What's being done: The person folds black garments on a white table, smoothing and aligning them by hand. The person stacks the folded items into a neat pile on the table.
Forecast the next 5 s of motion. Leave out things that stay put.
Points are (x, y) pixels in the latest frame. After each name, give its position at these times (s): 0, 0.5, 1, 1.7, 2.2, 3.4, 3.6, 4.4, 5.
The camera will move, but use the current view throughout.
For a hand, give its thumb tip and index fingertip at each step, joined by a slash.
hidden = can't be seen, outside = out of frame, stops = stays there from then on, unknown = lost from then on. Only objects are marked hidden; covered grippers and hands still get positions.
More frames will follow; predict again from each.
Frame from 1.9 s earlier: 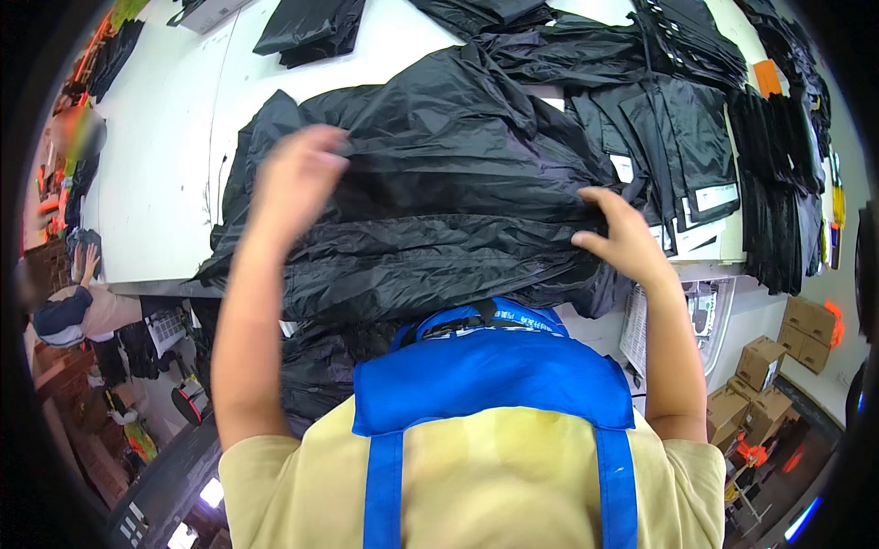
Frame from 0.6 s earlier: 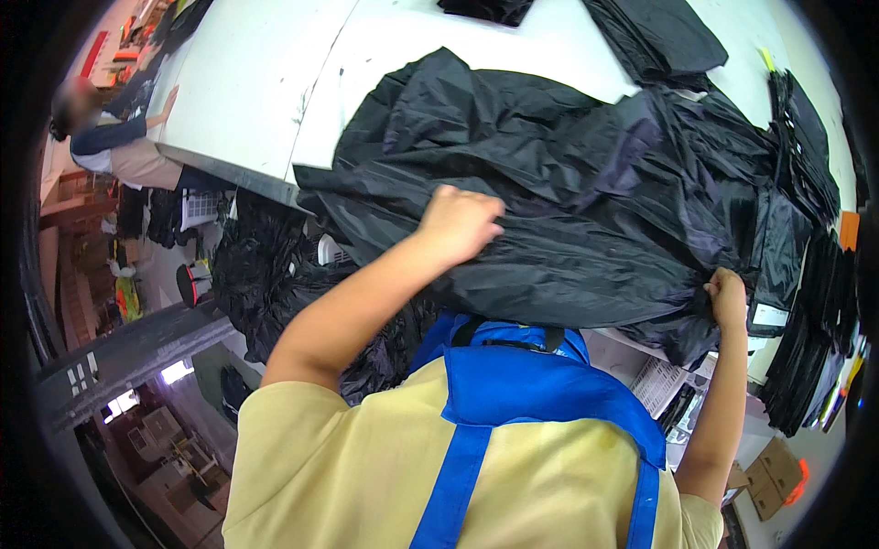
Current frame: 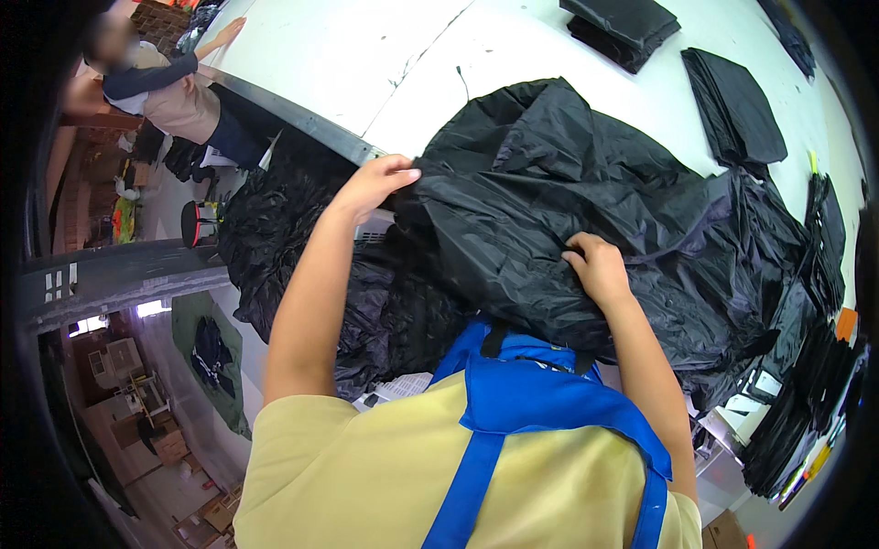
black rain jacket: (577, 226) (611, 224) (640, 229) (647, 233) (657, 226) (657, 236) (643, 242) (647, 222) (657, 232)
left hand: (417, 173)/(417, 175) (451, 186)/(454, 181) (485, 209)/(492, 194) (477, 226)/(490, 188) (501, 250)/(512, 226) (486, 242)/(504, 241) (443, 188)/(456, 179) outside (467, 120)/(477, 116)
right hand: (567, 255)/(572, 246) (568, 258)/(575, 253) (504, 242)/(512, 216) (492, 245)/(496, 229) (511, 251)/(527, 245) (545, 261)/(555, 225) (691, 279)/(707, 263) (827, 346)/(825, 342) (693, 363)/(683, 359)

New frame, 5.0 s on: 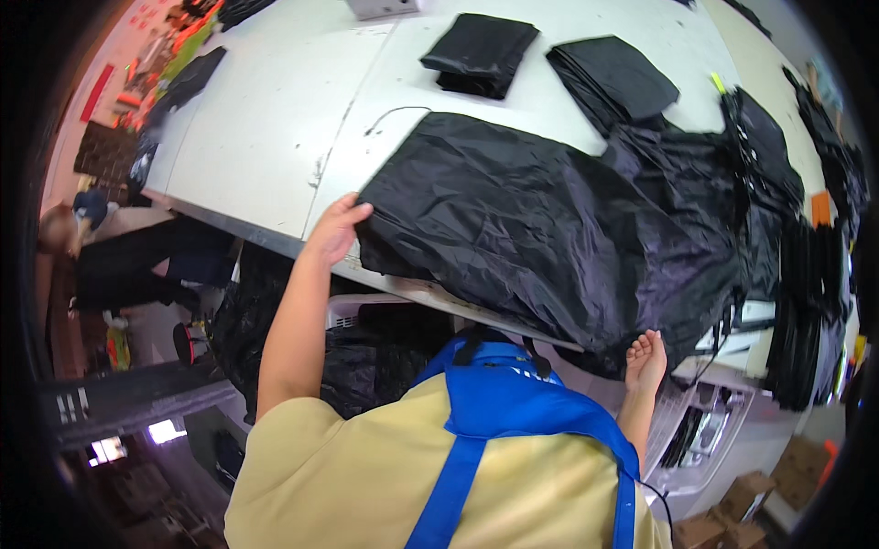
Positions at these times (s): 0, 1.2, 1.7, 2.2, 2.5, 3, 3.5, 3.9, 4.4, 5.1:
black rain jacket: (563, 233) (604, 221) (512, 41) (555, 105) (616, 202) (621, 198) (638, 185) (646, 185) (668, 178) (604, 251)
left hand: (370, 202)/(379, 195) (290, 22)/outside unknown
right hand: (660, 333)/(648, 333) (701, 417)/(700, 399) unknown

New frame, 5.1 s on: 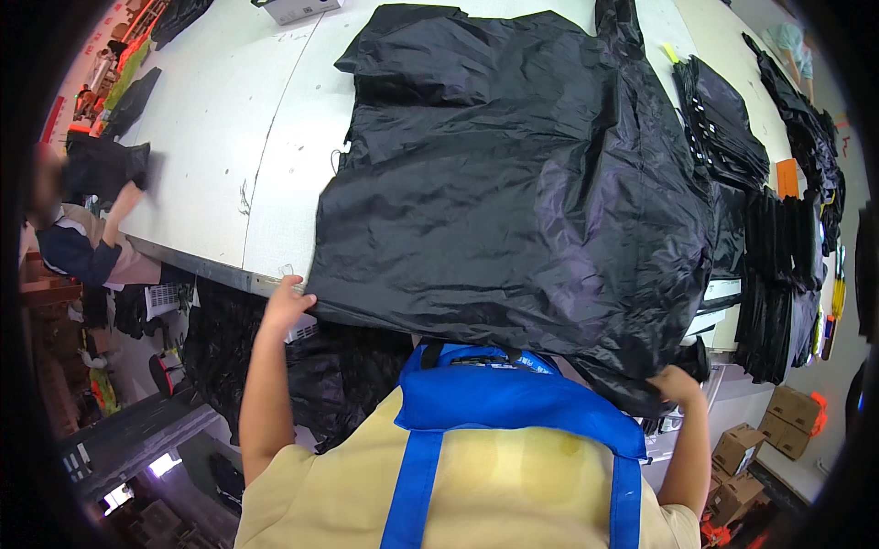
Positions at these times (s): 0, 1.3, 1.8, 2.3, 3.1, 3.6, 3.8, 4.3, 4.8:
black rain jacket: (529, 199) (533, 213) (523, 211) (525, 215) (552, 216) (539, 204) (533, 201) (509, 201) (491, 187)
left hand: (309, 293)/(295, 273) (429, 115)/(412, 88) (557, 315)/(583, 280) (568, 362)/(600, 335) (558, 361)/(598, 333) (548, 371)/(559, 336) (454, 289)/(425, 240) (365, 229)/(358, 225) (476, 291)/(478, 275)
right hand: (658, 381)/(662, 386) (677, 194)/(688, 182) (643, 375)/(655, 366) (606, 379)/(607, 368) (692, 442)/(679, 426) (654, 255)/(645, 224) (706, 285)/(700, 263) (650, 240)/(656, 218) (492, 266)/(499, 233)

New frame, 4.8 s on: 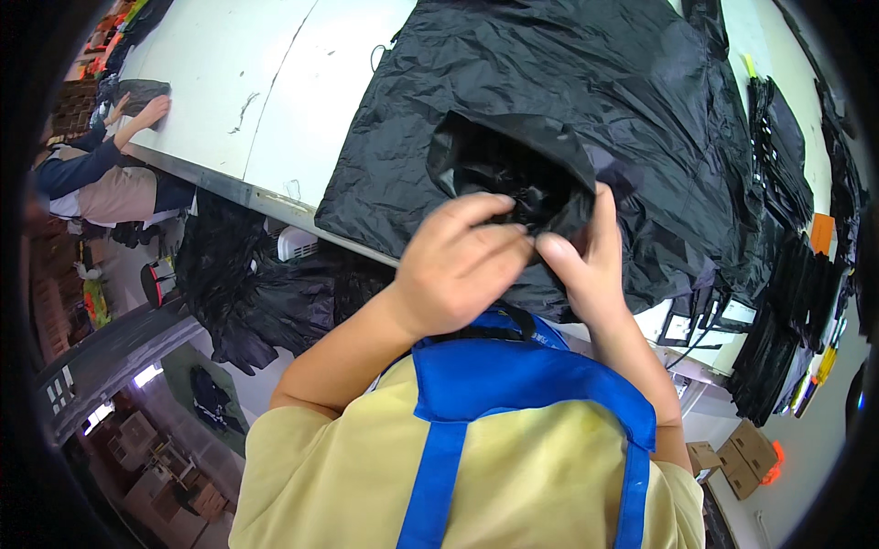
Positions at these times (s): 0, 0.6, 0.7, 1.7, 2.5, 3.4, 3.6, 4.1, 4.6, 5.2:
black rain jacket: (549, 137) (515, 145) (514, 145) (531, 159) (535, 164) (536, 164) (536, 169) (548, 170) (548, 151) (586, 160)
left hand: (512, 259)/(522, 243) (414, 196)/(426, 166) (415, 198)/(426, 166) (368, 176)/(350, 151) (360, 191)/(352, 190) (369, 138)/(368, 134) (359, 133)/(350, 122) (344, 250)/(373, 229) (359, 122)/(364, 113) (356, 180)/(355, 168)
right hand: (539, 235)/(552, 195) (599, 200)/(580, 183) (599, 198)/(581, 181) (557, 311)/(598, 254) (633, 235)/(661, 222) (655, 243)/(684, 240) (654, 249)/(686, 245) (599, 343)/(597, 320) (682, 202)/(690, 207) (710, 293)/(717, 284)

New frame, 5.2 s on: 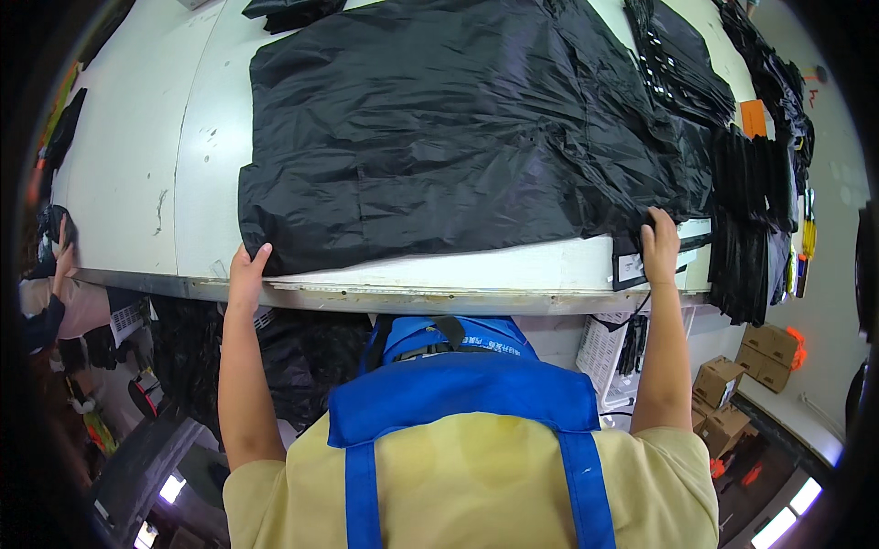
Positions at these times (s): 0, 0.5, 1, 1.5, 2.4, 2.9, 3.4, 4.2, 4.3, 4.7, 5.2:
black rain jacket: (460, 144) (454, 174) (437, 167) (464, 108) (464, 108) (430, 155) (420, 148) (404, 130) (408, 132) (406, 139) (415, 156)
left hand: (268, 243)/(266, 232) (276, 283)/(266, 273) (266, 82)/(251, 81) (463, 78)/(471, 51) (534, 132)/(529, 103) (274, 120)/(266, 123) (308, 82)/(300, 77) (234, 93)/(253, 97) (233, 90)/(252, 96) (258, 101)/(251, 105) (282, 84)/(285, 64)
right hand: (648, 221)/(653, 209) (635, 258)/(642, 259) (551, 180)/(551, 148) (605, 13)/(623, 15) (478, 114)/(466, 75) (530, 85)/(535, 54) unknown

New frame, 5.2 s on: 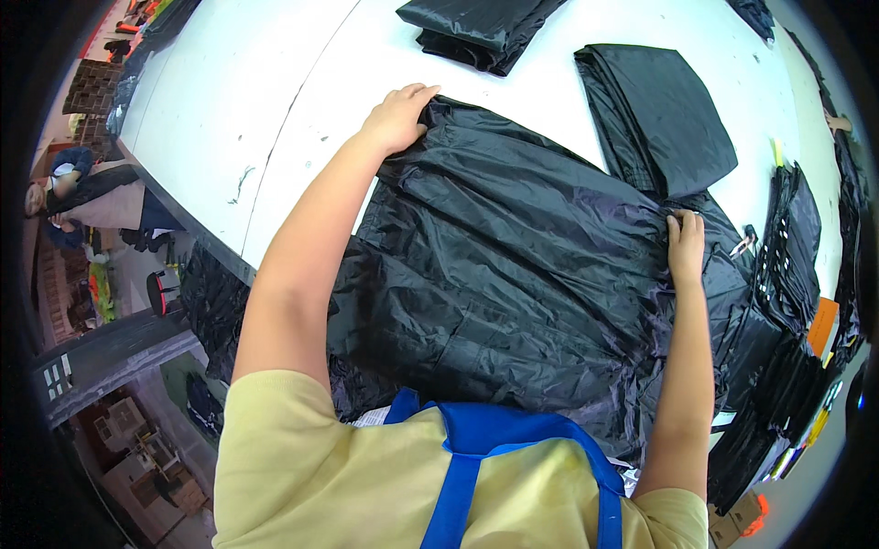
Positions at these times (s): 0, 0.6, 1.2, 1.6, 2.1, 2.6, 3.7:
black rain jacket: (529, 281) (487, 378) (534, 363) (536, 345) (537, 353) (555, 398) (548, 355)
left hand: (419, 117)/(429, 94) (303, 327)/(306, 323) (408, 331)/(414, 296) (424, 330)/(433, 294) (374, 289)/(352, 254) (564, 445)/(588, 346) (553, 337)/(557, 287)
right hand: (672, 219)/(679, 213) (604, 450)/(610, 449) (685, 402)/(693, 387) (710, 390)/(723, 360) (557, 390)/(587, 349) (590, 360)/(577, 310) (713, 147)/(719, 160)

